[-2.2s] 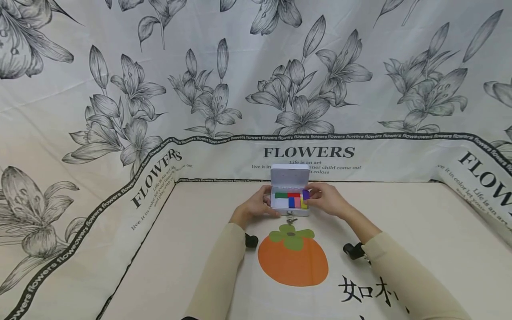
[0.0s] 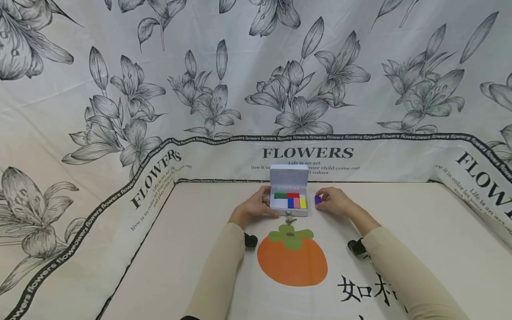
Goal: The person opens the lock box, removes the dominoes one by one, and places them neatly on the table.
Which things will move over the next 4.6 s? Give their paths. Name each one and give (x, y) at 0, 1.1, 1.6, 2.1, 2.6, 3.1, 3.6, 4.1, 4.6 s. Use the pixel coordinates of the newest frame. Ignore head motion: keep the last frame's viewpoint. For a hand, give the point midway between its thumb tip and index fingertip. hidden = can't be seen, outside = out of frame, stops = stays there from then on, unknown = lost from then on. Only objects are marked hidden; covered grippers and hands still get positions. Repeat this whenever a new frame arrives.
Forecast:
right hand: (323, 201) (326, 196) (312, 195) (301, 194) (292, 197) (288, 197) (287, 199) stops

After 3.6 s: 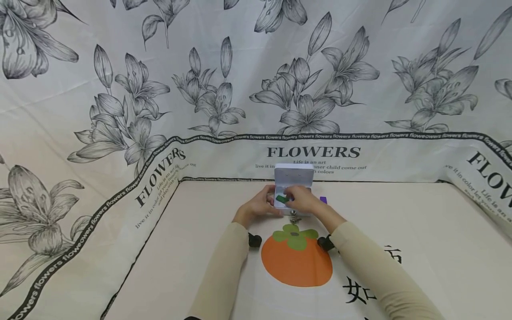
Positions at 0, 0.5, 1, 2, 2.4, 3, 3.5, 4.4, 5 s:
green domino: (282, 199) (282, 201) (280, 200) (277, 199) (278, 200) (284, 193) (291, 191) (315, 194) (325, 196)
right hand: (292, 199) (292, 199) (290, 200) (284, 200) (285, 199) (290, 194) (297, 193) (321, 195) (331, 197)

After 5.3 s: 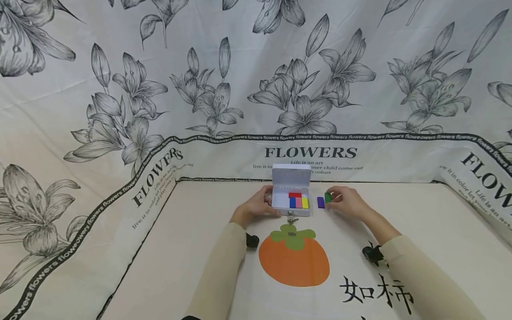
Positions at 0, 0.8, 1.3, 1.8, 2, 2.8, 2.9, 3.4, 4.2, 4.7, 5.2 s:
right hand: (333, 199) (335, 201) (334, 202) (333, 202) (333, 202) (338, 199) (337, 199) (329, 198) (310, 198) (303, 199) (304, 203)

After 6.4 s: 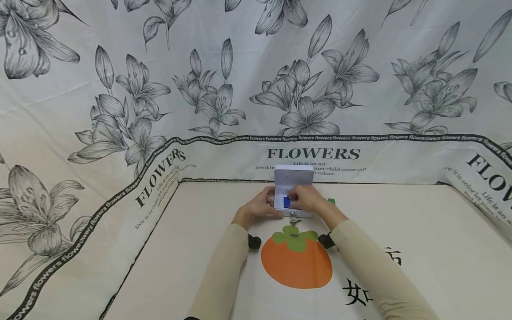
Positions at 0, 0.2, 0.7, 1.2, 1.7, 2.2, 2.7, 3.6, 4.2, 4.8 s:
blue domino: (286, 203) (285, 202) (284, 201) (283, 201) (283, 199) (285, 195) (294, 193) (311, 199) (324, 200) (337, 203)
right hand: (296, 202) (294, 202) (291, 203) (289, 203) (288, 200) (290, 196) (300, 195) (317, 201) (329, 202) (342, 205)

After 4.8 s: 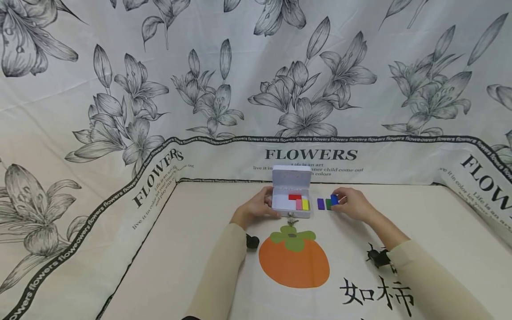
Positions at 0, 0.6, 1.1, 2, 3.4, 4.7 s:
right hand: (339, 202) (343, 203) (342, 204) (342, 204) (328, 198) (305, 200)

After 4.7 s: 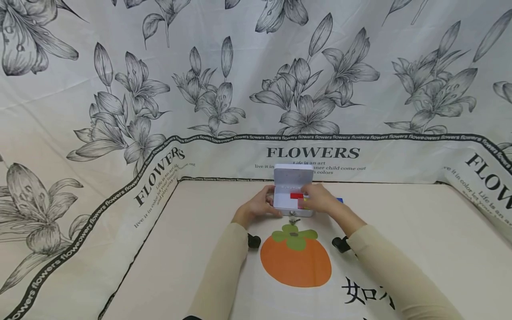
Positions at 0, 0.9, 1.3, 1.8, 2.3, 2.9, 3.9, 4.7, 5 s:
red domino: (297, 196) (288, 195) (282, 196) (281, 199) (281, 199) (279, 199) (281, 199) (285, 193) (289, 192)
right hand: (307, 198) (298, 199) (290, 197) (289, 199) (288, 202) (286, 202) (286, 202) (292, 192) (295, 191)

